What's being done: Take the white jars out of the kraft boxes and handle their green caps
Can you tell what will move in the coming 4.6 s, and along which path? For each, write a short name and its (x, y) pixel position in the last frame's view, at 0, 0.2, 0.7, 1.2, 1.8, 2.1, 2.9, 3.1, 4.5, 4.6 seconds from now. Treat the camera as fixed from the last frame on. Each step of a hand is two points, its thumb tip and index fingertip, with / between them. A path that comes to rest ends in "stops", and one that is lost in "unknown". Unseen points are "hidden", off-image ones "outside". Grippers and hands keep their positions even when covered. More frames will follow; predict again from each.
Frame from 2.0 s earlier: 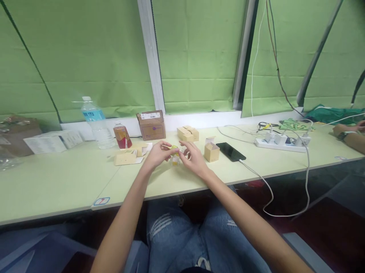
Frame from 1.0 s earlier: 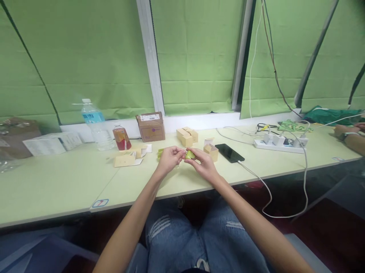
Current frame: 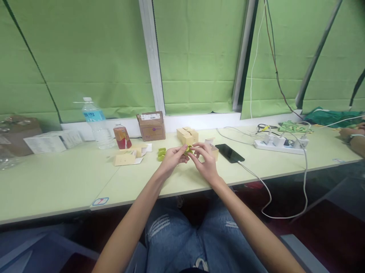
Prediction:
green cap: (189, 151) (191, 151) (188, 151) (189, 152) (158, 165) (162, 162) stops
left hand: (191, 145)/(192, 153) (192, 147)/(193, 154) (187, 143)/(187, 148) (192, 149)/(187, 154) (166, 160)/(156, 167) (162, 153)/(153, 153) (207, 163)/(200, 153) (203, 162)/(199, 153) (203, 165)/(200, 157) (205, 165)/(200, 159)
right hand: (190, 154)/(188, 148) (191, 153)/(189, 150) (193, 152)/(190, 152) (188, 156)/(185, 154) (207, 151)/(203, 148) (209, 154)/(221, 138) (213, 154)/(211, 152) (212, 155)/(212, 155) (208, 155)/(204, 153) (207, 156)/(203, 154)

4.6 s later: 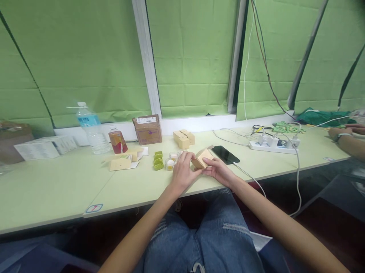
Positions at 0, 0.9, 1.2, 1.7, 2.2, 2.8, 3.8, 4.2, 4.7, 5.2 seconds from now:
small kraft box: (203, 159) (204, 157) (205, 157) (203, 154) (202, 154) (196, 153) (190, 148) (186, 146) (188, 149) (127, 152)
left hand: (201, 167)/(195, 162) (201, 164)/(195, 166) (203, 165)/(198, 168) (201, 163)/(193, 157) (195, 165)/(201, 157) (202, 161)/(199, 153) (199, 153)/(193, 146) (191, 150)/(190, 144) (194, 154)/(193, 149) (127, 158)/(129, 148)
right hand: (203, 159)/(199, 157) (203, 160)/(199, 155) (207, 155)/(203, 154) (206, 154)/(200, 151) (203, 156)/(200, 154) (197, 171)/(199, 156) (201, 164)/(198, 146) (199, 165)/(194, 149) (198, 160)/(198, 160) (204, 159)/(201, 161)

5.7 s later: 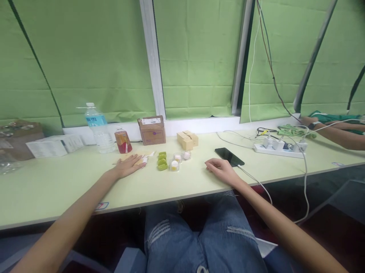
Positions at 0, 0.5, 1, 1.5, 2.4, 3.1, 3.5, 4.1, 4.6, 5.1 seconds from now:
small kraft box: (135, 159) (135, 151) stops
small kraft box: (188, 144) (188, 144) (192, 143) (217, 151) (208, 166) (209, 165) (209, 166) (212, 160) (219, 158) (219, 158)
green cap: hidden hidden hidden hidden hidden hidden hidden (188, 157) (199, 164) (171, 151)
small white jar: hidden hidden hidden hidden hidden hidden hidden (190, 160) (199, 168) (175, 153)
left hand: (145, 163)/(143, 155) (172, 137)/(170, 131) (194, 146)/(192, 141) (218, 152)/(216, 144) (197, 168)/(205, 162) (203, 162)/(202, 167) (201, 166)/(203, 168) (189, 151)/(185, 154) (197, 158)/(197, 161) (171, 147)/(168, 149)
right hand: (208, 164)/(205, 167) (206, 165)/(205, 169) (207, 165)/(204, 167) (208, 160)/(217, 143) (200, 175)/(199, 158) (200, 171)/(202, 158) (201, 171)/(202, 158) (210, 163)/(213, 149) (194, 172)/(198, 156) (194, 172)/(197, 158)

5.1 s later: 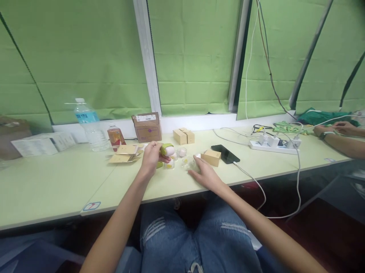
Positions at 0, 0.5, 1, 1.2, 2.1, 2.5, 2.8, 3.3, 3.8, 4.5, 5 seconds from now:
green cap: (165, 149) (193, 163) (193, 160) (193, 159) (191, 158) (174, 145) (170, 141) (198, 158) (199, 160) stops
small white jar: (169, 151) (198, 165) (198, 163) (198, 162) (199, 158) (192, 149) (184, 156) hidden hidden hidden hidden
left hand: (165, 145)/(162, 147) (191, 155)/(188, 160) (199, 161)/(202, 159) (199, 160)/(201, 159) (198, 156)/(199, 151) (181, 142)/(179, 142) (177, 143)/(171, 139) (202, 160)/(194, 156) (195, 157)/(196, 160) (194, 160)/(194, 168) (201, 158)/(199, 154)
right hand: (189, 170)/(192, 156) (191, 171)/(191, 154) (196, 165)/(193, 155) (196, 165)/(194, 153) (199, 163)/(195, 153) (191, 154)/(190, 146) (184, 158)/(183, 151) (196, 165)/(194, 153) (196, 165)/(194, 154) (195, 168)/(193, 156) (196, 166)/(194, 152)

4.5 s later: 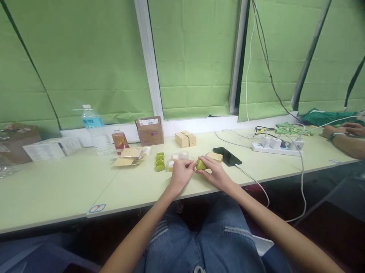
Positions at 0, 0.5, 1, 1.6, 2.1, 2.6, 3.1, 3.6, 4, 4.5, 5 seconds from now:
small kraft box: (215, 158) (215, 158) (215, 158) (215, 158) (215, 158) (210, 160) (214, 152) (200, 162) (208, 162) (203, 159) (199, 158)
green cap: (201, 165) (202, 164) (202, 162) (197, 160) (165, 152) (149, 164) stops
left hand: (195, 162)/(196, 171) (203, 161)/(201, 156) (201, 157)/(204, 159) (192, 154)/(199, 158) (165, 147)/(166, 148) (152, 160)/(150, 160) (199, 153)/(196, 147) (208, 166)/(203, 151) (202, 168)/(205, 154) (205, 163)/(206, 162) (199, 159)/(202, 155)
right hand: (197, 170)/(195, 159) (198, 169)/(196, 155) (203, 162)/(200, 163) (205, 156)/(201, 156) (218, 147)/(214, 150) (214, 164)/(214, 154) (211, 158)/(213, 131) (203, 167)/(193, 147) (201, 171)/(187, 154) (204, 169)/(199, 145) (205, 167)/(197, 149)

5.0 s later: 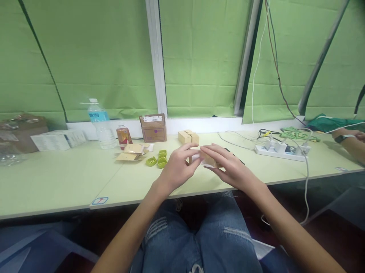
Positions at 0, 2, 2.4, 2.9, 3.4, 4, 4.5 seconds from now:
small kraft box: (204, 156) (132, 154) (131, 154) (132, 144) (131, 144) (137, 143) (137, 143)
small kraft box: (195, 139) (195, 139) (195, 139) (189, 138) (195, 140) (208, 154) (209, 163)
left hand: (203, 157)/(206, 154) (143, 158)/(139, 151) (143, 156)/(138, 150) (134, 141)/(134, 135) (136, 141)/(141, 136) (209, 161)/(206, 144) (207, 162)/(201, 156)
right hand: (209, 167)/(202, 147) (219, 155)/(216, 143) (210, 155)/(208, 146) (181, 141)/(190, 136) (193, 139)/(201, 135) (205, 157)/(205, 143) (201, 167)/(202, 155)

